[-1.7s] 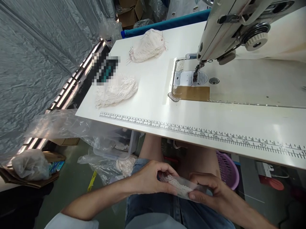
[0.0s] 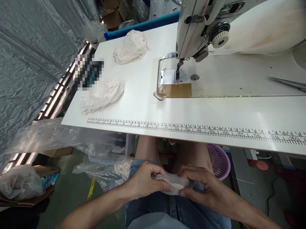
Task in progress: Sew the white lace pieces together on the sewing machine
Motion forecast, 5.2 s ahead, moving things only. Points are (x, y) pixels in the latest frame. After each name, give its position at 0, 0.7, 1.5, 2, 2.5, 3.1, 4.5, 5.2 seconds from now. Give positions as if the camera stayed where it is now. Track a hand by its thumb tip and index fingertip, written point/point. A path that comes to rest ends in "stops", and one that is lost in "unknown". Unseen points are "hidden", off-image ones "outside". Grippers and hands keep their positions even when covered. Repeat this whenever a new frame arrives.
white lace piece with sheer lining: (175, 184) (176, 186) (175, 184) (174, 184) (172, 186) (175, 185) (174, 180) (169, 187)
white lace piece: (174, 185) (174, 187) (174, 184) (173, 185) (171, 186) (174, 185) (172, 179) (169, 184)
left hand: (179, 191)/(170, 187) (175, 188)/(169, 183) (171, 190)/(173, 180) (169, 185)/(174, 181) (173, 187)/(176, 182) (169, 181)/(170, 186) (168, 182)/(168, 176) (170, 185)/(168, 170)
right hand: (179, 190)/(185, 194) (179, 189)/(181, 193) (178, 189)/(187, 195) (177, 189)/(185, 193) (176, 187)/(182, 191) (179, 190)/(177, 182) (176, 180)/(184, 186) (174, 186)/(172, 177)

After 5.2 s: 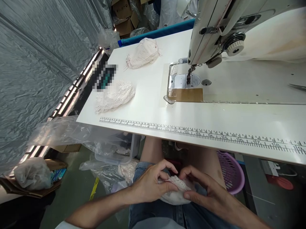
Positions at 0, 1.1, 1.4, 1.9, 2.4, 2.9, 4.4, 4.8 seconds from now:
white lace piece with sheer lining: (177, 191) (177, 180) (197, 180) (194, 186) (191, 188) (194, 193) (203, 194) (203, 198)
white lace piece: (176, 189) (167, 173) (123, 103) (133, 99) stops
left hand: (178, 189)/(176, 174) (160, 163)/(158, 161) (123, 81)/(123, 75) (202, 184)/(191, 179) (193, 183)/(191, 185) (204, 192)/(195, 190) (213, 194)/(201, 192) (208, 195)/(197, 193)
right hand: (183, 190)/(181, 181) (189, 173)/(192, 178) (198, 169)/(201, 174) (206, 173)/(202, 170) (194, 175)/(191, 178) (197, 175)/(196, 182) (239, 191)/(235, 192) (227, 183)/(225, 189)

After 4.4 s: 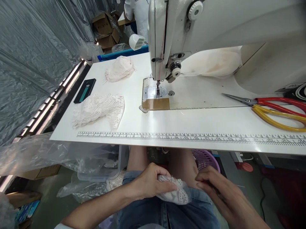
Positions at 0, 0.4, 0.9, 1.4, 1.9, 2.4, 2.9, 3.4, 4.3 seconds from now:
white lace piece with sheer lining: (175, 191) (175, 195) (171, 188) (169, 183) (171, 181) (171, 182) (169, 179) stops
left hand: (181, 189)/(174, 190) (178, 191)/(171, 192) (178, 185)/(172, 186) (175, 179)/(174, 183) (173, 176)/(173, 180) (173, 183)/(171, 186) (168, 176)/(164, 172) (166, 176)/(168, 179) (167, 175)/(166, 177)
right hand: (200, 182)/(198, 183) (193, 177)/(193, 183) (177, 185)/(181, 193) (179, 184)/(178, 180) (189, 196)/(190, 199) (172, 185)/(175, 187) (172, 177)/(174, 182) stops

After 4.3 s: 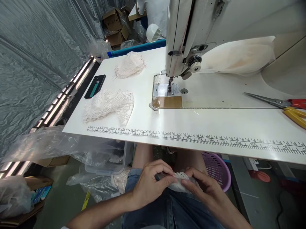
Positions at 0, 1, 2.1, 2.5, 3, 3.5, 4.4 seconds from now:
white lace piece with sheer lining: (179, 183) (178, 188) (178, 193) (171, 186) (161, 171) (160, 114) (168, 105)
left hand: (177, 177)/(176, 178) (179, 183)/(176, 172) (181, 186)/(176, 187) (177, 187)/(174, 178) (167, 147)/(164, 149) (172, 97)/(170, 99) (167, 105)/(168, 103)
right hand: (181, 178)/(183, 185) (183, 189)/(187, 195) (177, 185)/(182, 195) (175, 182)/(179, 189) (172, 160)/(178, 170) (194, 101)/(176, 102) (183, 107)/(172, 104)

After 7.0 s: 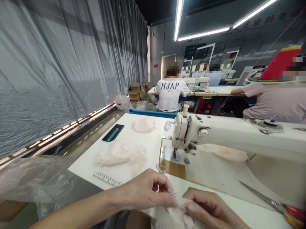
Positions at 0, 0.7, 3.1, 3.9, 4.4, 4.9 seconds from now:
white lace piece with sheer lining: (173, 214) outside outside outside outside outside
left hand: (183, 206)/(173, 200) outside outside outside outside outside

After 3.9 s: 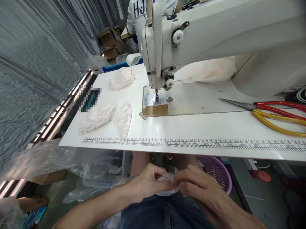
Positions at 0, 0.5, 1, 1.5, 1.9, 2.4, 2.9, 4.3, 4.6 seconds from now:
white lace piece with sheer lining: (167, 182) (173, 182) (173, 191) (167, 193) (169, 191) (175, 190) (171, 197) (169, 203) (169, 203)
left hand: (182, 187)/(174, 190) (185, 185)/(177, 191) (169, 180)/(172, 187) (170, 209)/(172, 204) (173, 209)/(176, 206) (166, 189)/(173, 195) (173, 189)/(165, 187) (173, 205)/(168, 203) (174, 202)/(171, 202)
right hand: (190, 188)/(182, 199) (251, 199)/(226, 190) (181, 190)/(186, 197) (177, 202)/(174, 200) (179, 199)/(183, 209) (222, 193)/(221, 192) (174, 197)/(182, 203) (171, 199)/(181, 208) (172, 202)/(182, 211)

